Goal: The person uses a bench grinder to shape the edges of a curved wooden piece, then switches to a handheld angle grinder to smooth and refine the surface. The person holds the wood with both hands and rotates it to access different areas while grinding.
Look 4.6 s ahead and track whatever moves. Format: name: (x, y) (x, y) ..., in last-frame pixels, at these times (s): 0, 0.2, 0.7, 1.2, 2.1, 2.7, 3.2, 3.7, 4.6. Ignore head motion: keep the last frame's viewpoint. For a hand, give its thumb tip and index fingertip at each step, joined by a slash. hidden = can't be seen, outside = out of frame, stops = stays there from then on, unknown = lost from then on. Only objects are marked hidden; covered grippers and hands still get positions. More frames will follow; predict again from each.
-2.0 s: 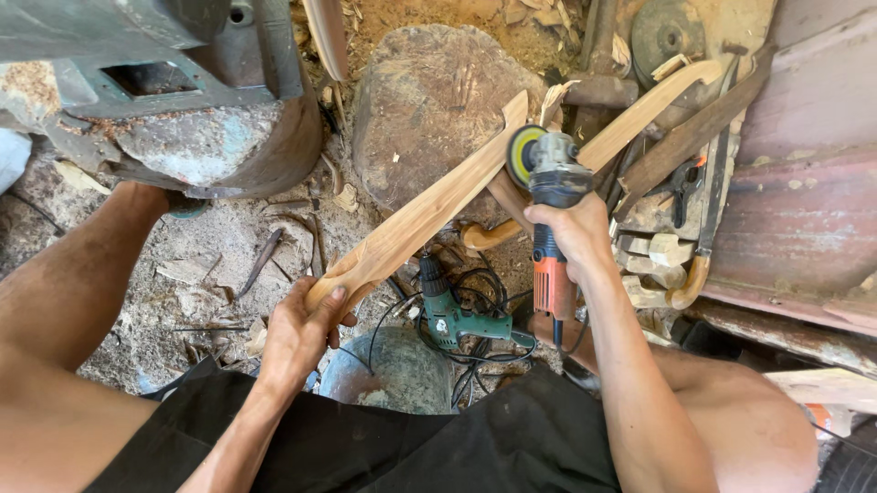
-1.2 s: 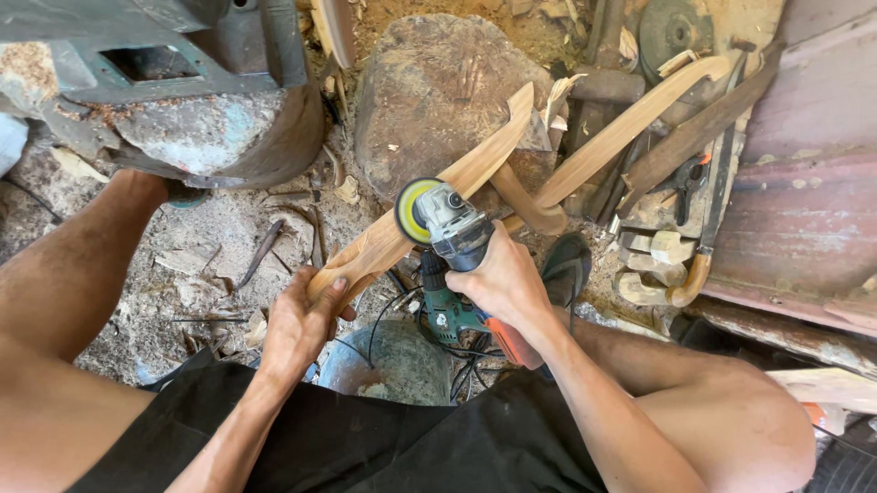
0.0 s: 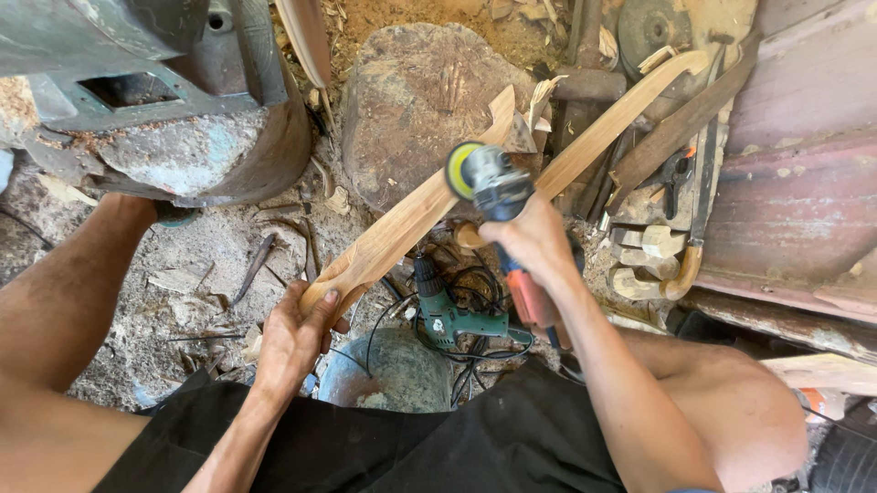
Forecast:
orange and black angle grinder: (508, 226) (528, 207) (439, 279) (449, 278) (443, 288) (531, 240) (454, 285) (456, 280) (462, 279)
curved wooden piece with notched end: (414, 215) (417, 216) (421, 203) (429, 203) (431, 204) (431, 206) (430, 199) stops
left hand: (336, 294)/(316, 283) (337, 294)/(324, 285) (335, 295)/(326, 289) (338, 297)/(327, 289) (339, 296)/(329, 289) (350, 306)/(345, 298) (347, 296)/(338, 289) (345, 298)/(330, 287) (347, 294)/(341, 289)
right hand: (484, 241)/(499, 211) (497, 222)/(510, 204) (422, 292)/(446, 250) (427, 296)/(450, 250) (424, 301)/(447, 259) (498, 249)/(513, 221) (434, 300)/(453, 256) (436, 296)/(458, 254) (443, 293)/(464, 250)

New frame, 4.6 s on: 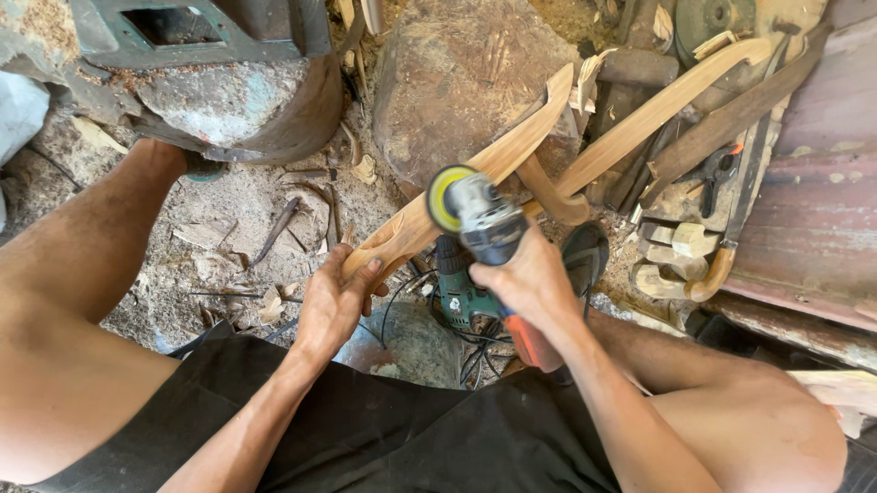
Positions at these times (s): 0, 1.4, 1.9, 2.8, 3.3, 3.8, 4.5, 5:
orange and black angle grinder: (497, 257) (538, 225) (563, 207) (564, 207) (557, 207) (491, 253) (603, 203) (608, 204)
curved wooden piece with notched end: (473, 170) (460, 188) (467, 187) (468, 186) (462, 186) (473, 169) (438, 164) (509, 155)
left hand: (379, 262)/(372, 257) (377, 259)/(362, 247) (375, 258)/(369, 255) (376, 256)/(370, 250) (373, 254)/(358, 243) (369, 252)/(357, 241) (399, 273)/(412, 259) (501, 229)/(523, 213)
right hand: (477, 270)/(501, 229) (512, 241)/(528, 213) (541, 217)/(554, 198) (542, 218)/(561, 190) (533, 218)/(547, 197) (476, 270)/(502, 218) (578, 195)/(589, 183) (584, 193)/(595, 184)

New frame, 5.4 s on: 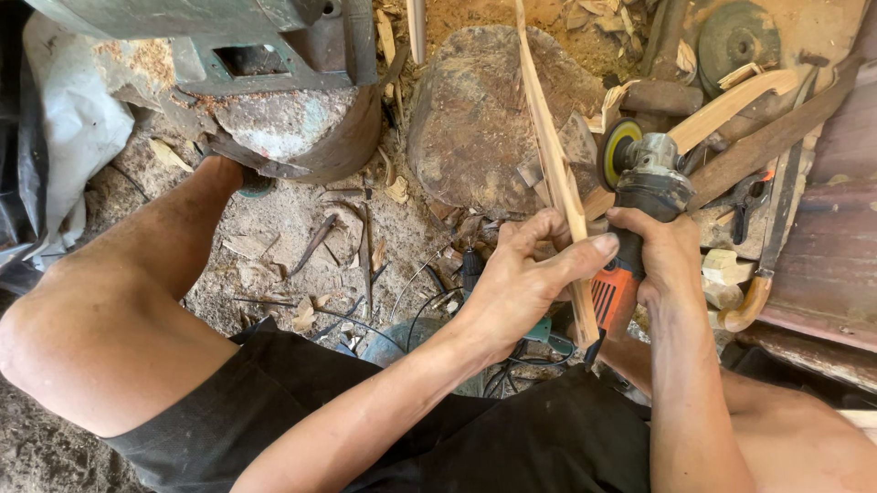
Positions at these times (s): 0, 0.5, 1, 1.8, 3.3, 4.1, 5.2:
orange and black angle grinder: (636, 226) (629, 230) (623, 231) (710, 226) (550, 262) (486, 273) (483, 274)
curved wooden piece with notched end: (555, 167) (554, 169) (508, 206) (518, 103) (493, 155) stops
left hand: (606, 245)/(598, 254) (604, 240)/(583, 241) (460, 278)/(475, 263) (547, 217)/(555, 203) (385, 192)/(400, 200) (378, 193)/(398, 192) (343, 185)/(402, 199)
right hand: (615, 213)/(626, 206) (609, 216)/(617, 210) (601, 221)/(613, 211) (697, 207)/(710, 202) (519, 268)/(531, 240) (457, 286)/(478, 245) (452, 289)/(472, 242)

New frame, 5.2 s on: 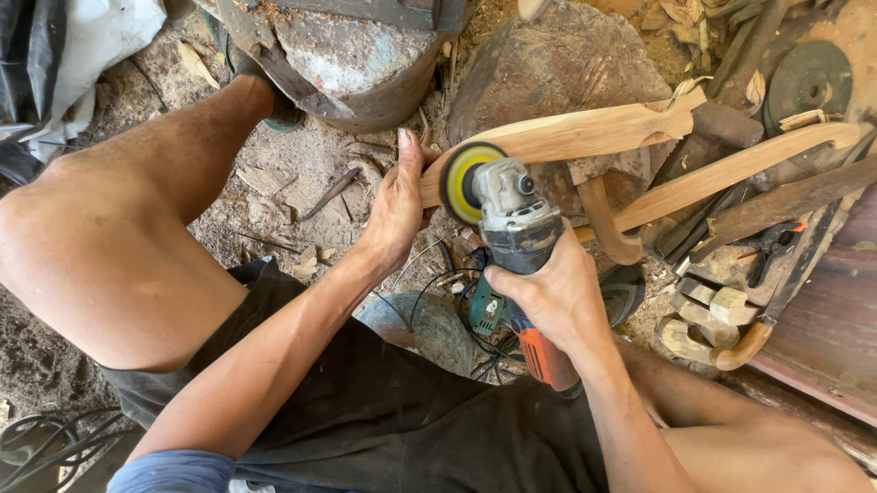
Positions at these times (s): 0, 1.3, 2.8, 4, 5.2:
orange and black angle grinder: (525, 263) (538, 255) (575, 256) (652, 229) (680, 223)
curved wooden piece with notched end: (559, 137) (576, 133) (573, 135) (564, 147) (541, 143)
left hand: (401, 135)/(449, 166) (441, 161)/(436, 155) (440, 162)/(436, 158) (428, 178)/(431, 184) (403, 171)/(401, 172)
right hand: (490, 271)/(519, 227) (507, 263)/(543, 217) (543, 259)/(570, 219) (622, 224)/(636, 210) (648, 213)/(663, 205)

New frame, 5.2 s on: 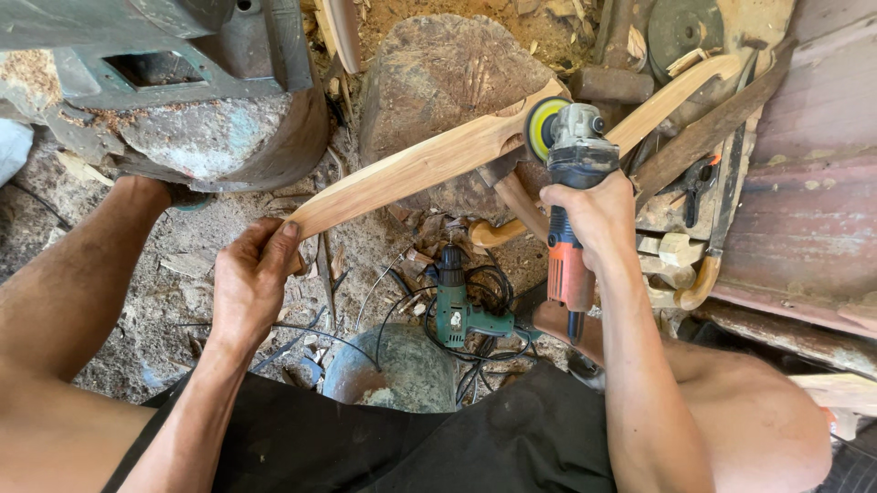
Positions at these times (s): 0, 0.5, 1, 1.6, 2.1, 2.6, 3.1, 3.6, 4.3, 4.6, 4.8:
orange and black angle grinder: (575, 199) (512, 224) (494, 239) (422, 286) (486, 246) (454, 275) (515, 235) (480, 250) (508, 246) (533, 225) (572, 215)
curved wooden piece with notched end: (422, 163) (417, 167) (419, 166) (421, 168) (413, 175) (429, 168) (425, 174) (428, 166) (435, 167) (440, 166) (432, 167)
left hand: (293, 232)/(297, 231) (291, 236)/(296, 235) (299, 240)/(306, 239) (297, 245)/(298, 241) (298, 248)/(308, 247) stops
right hand: (543, 198)/(556, 186) (484, 239)/(499, 210) (467, 251)/(488, 215) (399, 301)/(429, 256) (454, 260)/(471, 226) (433, 291)/(458, 245) (485, 242)/(500, 217) (456, 263)/(483, 222) (480, 250)/(502, 218) (503, 228)/(521, 206) (539, 210)/(551, 197)

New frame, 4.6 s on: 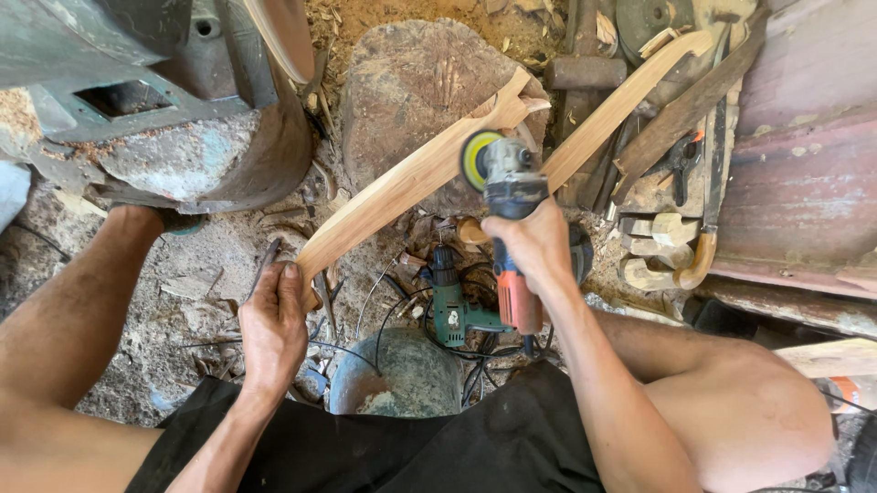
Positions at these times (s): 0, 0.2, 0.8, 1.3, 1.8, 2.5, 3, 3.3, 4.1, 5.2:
orange and black angle grinder: (517, 223) (554, 209) (497, 267) (530, 238) (557, 225) (638, 226) (633, 234) (641, 233) (599, 230) (483, 263)
curved wooden piece with notched end: (417, 175) (410, 177) (429, 207) (434, 201) (436, 184) (473, 149) (489, 161) (509, 179) (451, 123) (420, 149)
left hand: (289, 272)/(301, 273) (286, 271)/(300, 272) (351, 311)/(351, 298) (356, 312)/(360, 301) (372, 305)/(377, 292) (445, 200)/(457, 192) (477, 118)/(471, 111) (496, 161)/(490, 156) (430, 241)/(429, 240) (350, 231)/(362, 238)
right hand: (487, 230)/(503, 205) (520, 208)/(533, 193) (470, 277)/(499, 237) (498, 244)/(518, 219) (527, 229)/(540, 212) (616, 213)/(634, 204) (611, 222)/(622, 215) (614, 218)/(630, 210) (576, 221)/(593, 212) (453, 270)/(464, 242)

